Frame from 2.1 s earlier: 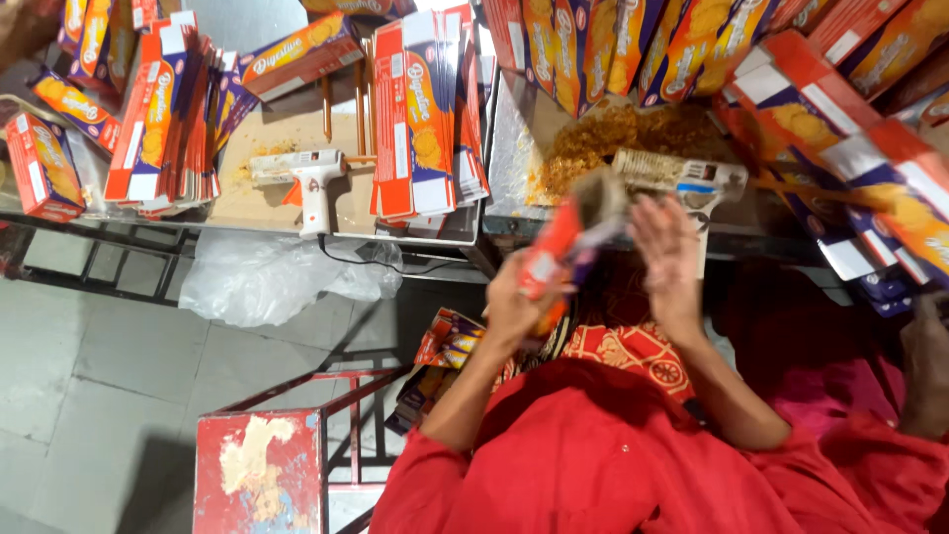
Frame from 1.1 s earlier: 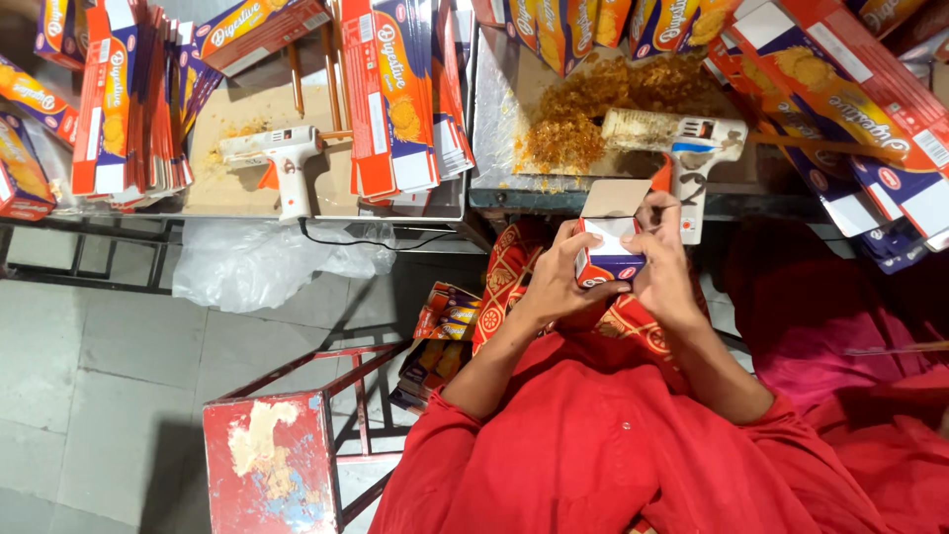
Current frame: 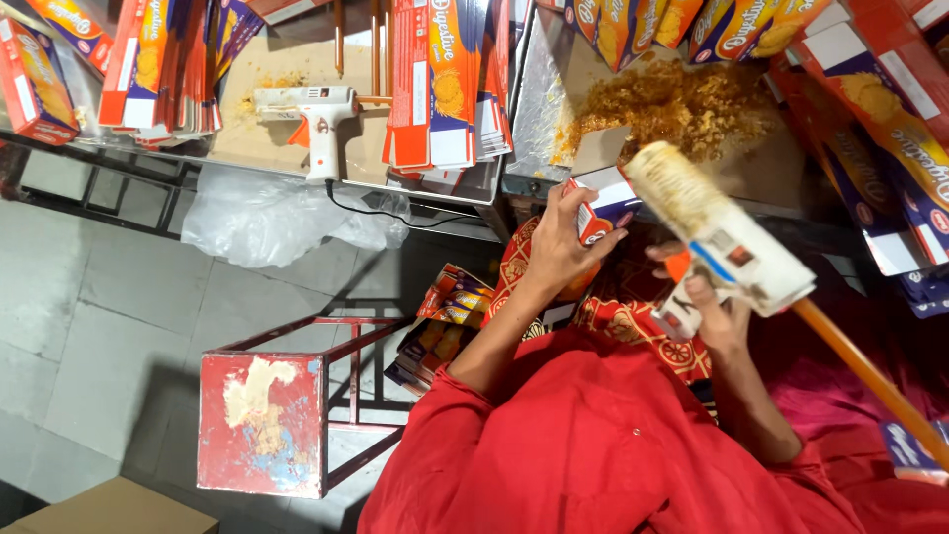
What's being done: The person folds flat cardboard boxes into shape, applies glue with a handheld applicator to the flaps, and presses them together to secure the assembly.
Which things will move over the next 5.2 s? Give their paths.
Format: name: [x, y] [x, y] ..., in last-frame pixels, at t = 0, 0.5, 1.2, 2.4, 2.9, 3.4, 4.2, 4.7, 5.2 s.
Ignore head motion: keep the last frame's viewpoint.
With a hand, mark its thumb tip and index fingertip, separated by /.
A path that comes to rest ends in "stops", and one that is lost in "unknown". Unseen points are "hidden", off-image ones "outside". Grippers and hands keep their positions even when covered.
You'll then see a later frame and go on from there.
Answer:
white glue gun with blue tape, marked 2: [718, 246] [709, 237] [749, 135] [725, 109] stops
Digestive biscuit carton: [433, 74] [433, 74] [433, 74] [422, 44] [412, 7] [632, 216] [590, 262] [546, 321] [538, 338]
left hand: [623, 232]/[588, 191] [631, 240]/[599, 199] [609, 233]/[594, 194] [446, 64]/[396, 44] [403, 42]/[380, 29] [567, 234]/[567, 206] [536, 265]/[541, 249] [529, 294]/[533, 284] [540, 322]/[538, 300]
right hand: [689, 276]/[689, 230] [679, 262]/[673, 237] [781, 141]/[722, 137] [796, 281]/[855, 227] [846, 188]/[894, 145] [721, 168]/[742, 138] [680, 257]/[664, 240] [658, 304]/[614, 308] [624, 291]/[579, 317]

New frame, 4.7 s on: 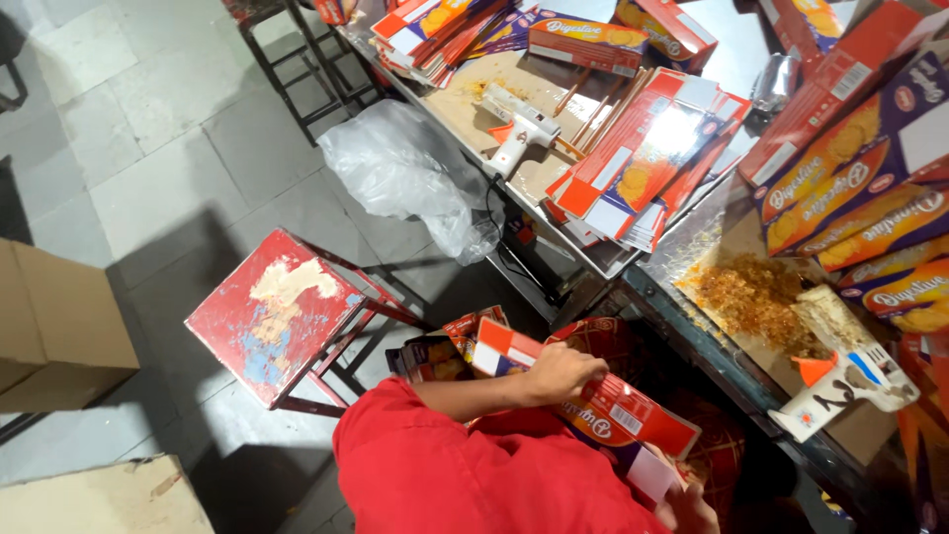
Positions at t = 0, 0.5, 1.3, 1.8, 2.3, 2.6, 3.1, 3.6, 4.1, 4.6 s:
white glue gun with blue tape, marked 2: [851, 365] [851, 365] [851, 365] [851, 365] [851, 365] [851, 365] [851, 365] [845, 353] [819, 437] [780, 426]
Digestive biscuit carton: [605, 406] [590, 413] [753, 401] [714, 372] [734, 384] [734, 364] [720, 330] [721, 329] [732, 327] [737, 350]
left hand: [595, 379]/[604, 374] [591, 405]/[599, 389] [701, 442]/[716, 359] [690, 397]/[708, 332] [698, 437]/[713, 368] [707, 415]/[710, 353] [702, 373]/[696, 318] [702, 370]/[697, 315] [712, 370]/[711, 316] [721, 394]/[728, 343]
right hand: [698, 469]/[650, 446] [676, 437]/[618, 429] [677, 418]/[756, 398] [718, 393]/[754, 353] [744, 405]/[767, 393] [777, 434]/[823, 432] [825, 431]/[776, 440] [881, 367]/[832, 334] [787, 431]/[798, 407] [752, 428]/[747, 414]

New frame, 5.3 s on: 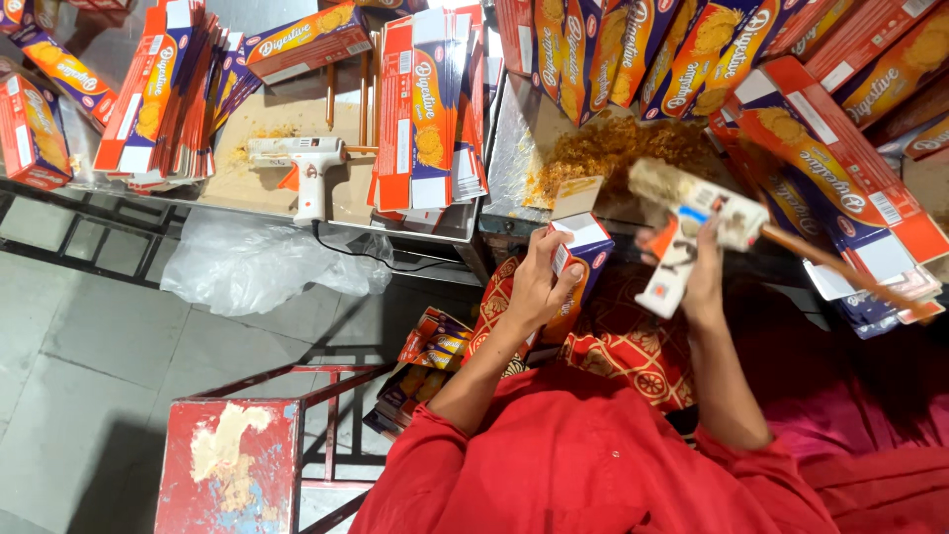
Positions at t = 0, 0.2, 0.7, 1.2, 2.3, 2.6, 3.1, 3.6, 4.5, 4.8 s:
white glue gun with blue tape, marked 2: [694, 214] [672, 160] [682, 150] [682, 150] [682, 150] [682, 150] [682, 150] [682, 150] [682, 150] [687, 161]
Digestive biscuit carton: [578, 252] [586, 255] [586, 270] [713, 245] hidden hidden hidden hidden hidden hidden
Digestive biscuit carton: [417, 113] [417, 113] [417, 113] [417, 113] [590, 232] [599, 246] [612, 308] [615, 277] [645, 276] [569, 252]
left hand: [581, 265]/[564, 232] [584, 269]/[571, 238] [590, 278]/[568, 249] [486, 198]/[475, 167] [539, 258]/[547, 237] [560, 267]/[568, 245] [576, 368]/[625, 305] [617, 299]/[599, 220] [661, 302]/[636, 251] [598, 260]/[561, 224]
right hand: [715, 223]/[668, 219] [690, 179]/[679, 184] [606, 278]/[610, 245] [781, 274]/[791, 216] [711, 177]/[755, 129] [698, 216]/[706, 198] [671, 318]/[673, 312] [688, 287]/[686, 276] [680, 259]/[701, 234] [696, 221]/[689, 216]

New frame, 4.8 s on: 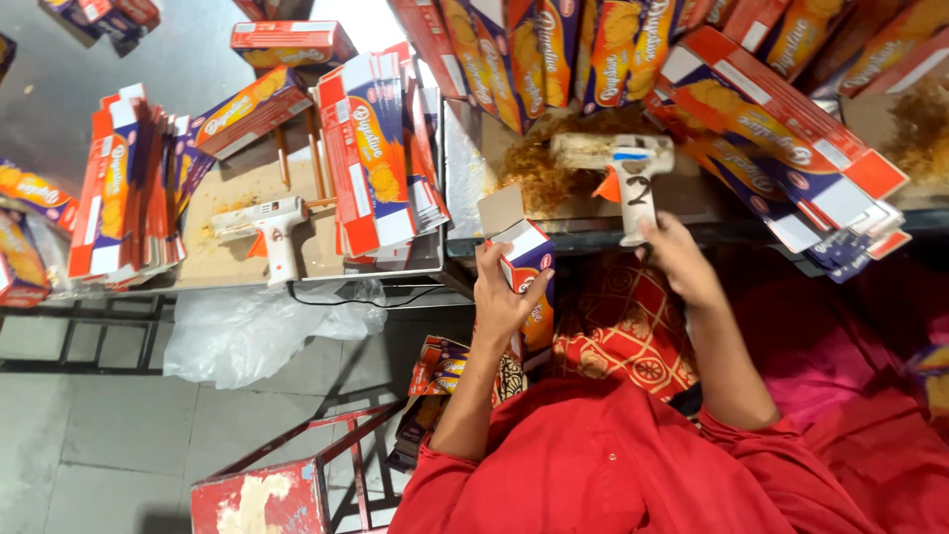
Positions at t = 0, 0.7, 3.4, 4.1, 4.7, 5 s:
white glue gun with blue tape, marked 2: [623, 157] [630, 258] [634, 170] stops
Digestive biscuit carton: [365, 156] [365, 156] [351, 142] [541, 238] [596, 318] [562, 312]
left hand: [549, 272]/[505, 245] [552, 266]/[508, 236] [344, 149]/[322, 145] [506, 282]/[503, 256] [568, 377]/[586, 288] [552, 325]/[557, 271]
right hand: [643, 214]/[637, 208] [616, 280]/[607, 246] [730, 216]/[741, 192] [617, 187]/[623, 165] [645, 340]/[636, 330] [629, 309]/[613, 300]

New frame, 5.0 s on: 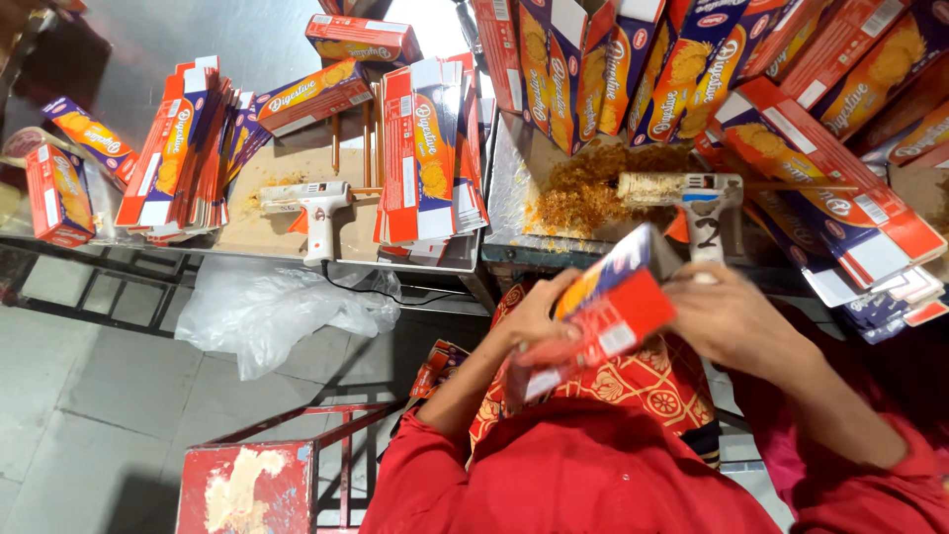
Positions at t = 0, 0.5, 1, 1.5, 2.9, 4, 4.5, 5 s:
white glue gun with blue tape, marked 2: [691, 194] [691, 194] [691, 194] [680, 207] [665, 282] [689, 198] stops
Digestive biscuit carton: [596, 319] [615, 286] [611, 284] [566, 261] [592, 265] [582, 293] [678, 269] hidden
Digestive biscuit carton: [420, 151] [420, 151] [420, 151] [420, 151] [420, 151] [420, 151] [420, 151] [399, 141]
left hand: [580, 334]/[589, 282] [625, 319]/[604, 263] [622, 320]/[595, 268] [592, 285]/[553, 250] [612, 294]/[582, 252] [595, 294]/[569, 268] [531, 235]/[503, 194] [406, 164]/[362, 152]
right hand: [665, 322]/[651, 312] [652, 273]/[656, 250] [636, 272]/[651, 244] [715, 223]/[671, 221] [653, 307]/[646, 293] [607, 295]/[612, 256] [693, 298]/[713, 252] unknown

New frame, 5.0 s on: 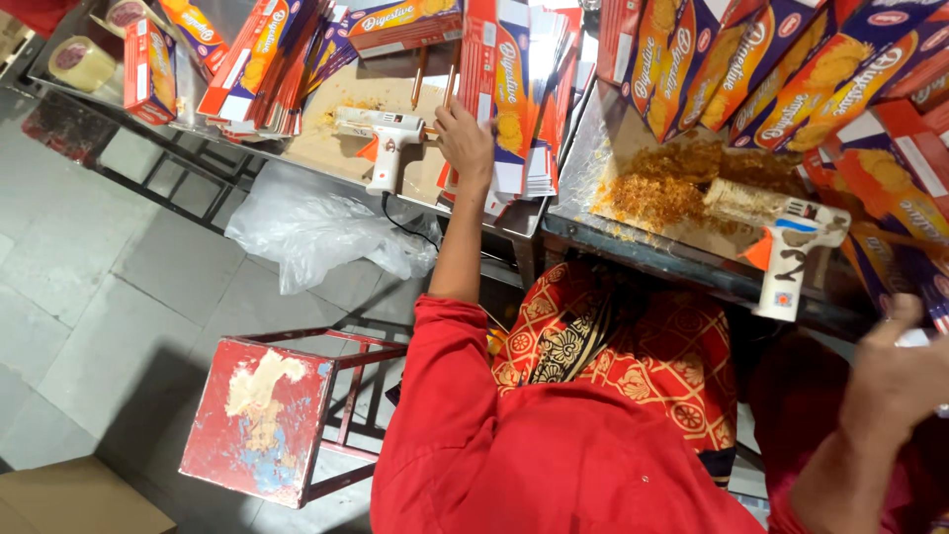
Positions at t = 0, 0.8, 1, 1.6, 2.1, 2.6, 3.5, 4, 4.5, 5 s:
white glue gun with blue tape, marked 2: [783, 224] [783, 224] [783, 224] [783, 224] [783, 224] [783, 224] [795, 246] [726, 284] [737, 284] [735, 185]
Digestive biscuit carton: [497, 92] [698, 254] [713, 289] [695, 338] [695, 284] [689, 302] [629, 260] [636, 273] [647, 266] [639, 271]
left hand: [491, 118]/[452, 96] [590, 300]/[613, 278] [592, 327]/[629, 296] [654, 357]/[680, 278] [666, 331]/[667, 277] [671, 349]/[661, 289] [638, 282]/[611, 237] [654, 294]/[636, 246] [654, 294]/[634, 246] [632, 280]/[624, 246]

